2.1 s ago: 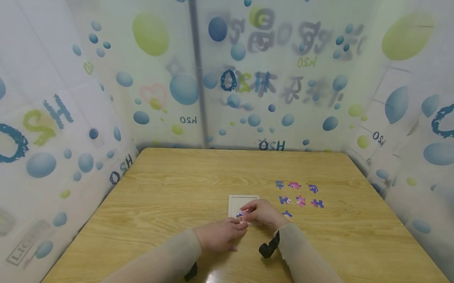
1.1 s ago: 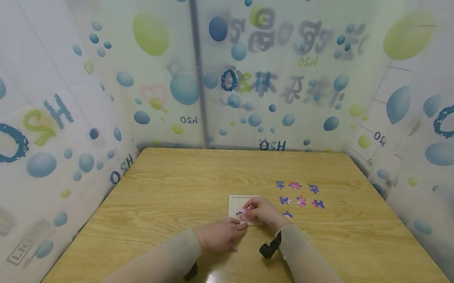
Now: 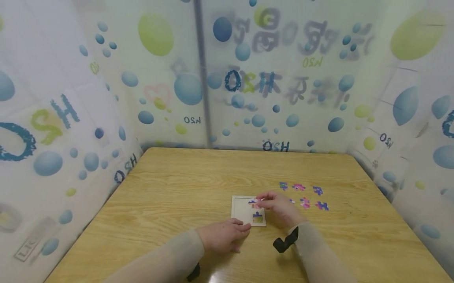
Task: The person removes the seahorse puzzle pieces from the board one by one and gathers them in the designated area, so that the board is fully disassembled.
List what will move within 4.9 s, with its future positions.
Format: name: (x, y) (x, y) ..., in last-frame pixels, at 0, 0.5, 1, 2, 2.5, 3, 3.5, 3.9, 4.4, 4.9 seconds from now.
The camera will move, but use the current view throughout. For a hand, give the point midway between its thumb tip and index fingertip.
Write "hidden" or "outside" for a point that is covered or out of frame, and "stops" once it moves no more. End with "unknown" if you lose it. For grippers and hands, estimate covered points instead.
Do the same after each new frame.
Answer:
pink and blue puzzle piece: (255, 204) (282, 205) (301, 212) (309, 220) stops
right hand: (253, 201) (278, 203) (298, 211) (303, 214) (266, 207) (252, 214) stops

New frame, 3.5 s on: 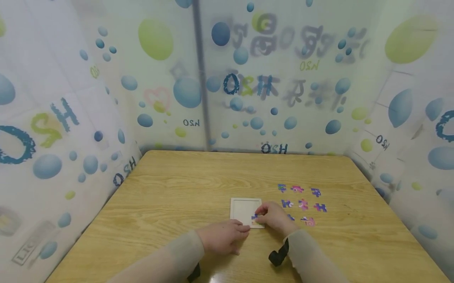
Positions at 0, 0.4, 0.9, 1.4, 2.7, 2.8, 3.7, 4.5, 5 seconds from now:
blue and yellow corner puzzle piece: (255, 219) (256, 219) (256, 219) (256, 219) (256, 219) (256, 219) (256, 219) (257, 217) (267, 213)
right hand: (252, 217) (252, 217) (252, 218) (252, 217) (252, 217) (252, 217) (253, 216) (253, 212) (263, 207)

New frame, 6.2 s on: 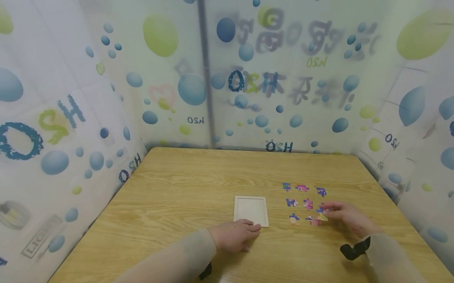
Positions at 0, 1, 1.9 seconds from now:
blue and yellow corner puzzle piece: (322, 214) (332, 221) (331, 220)
right hand: (318, 211) (329, 218) (329, 220)

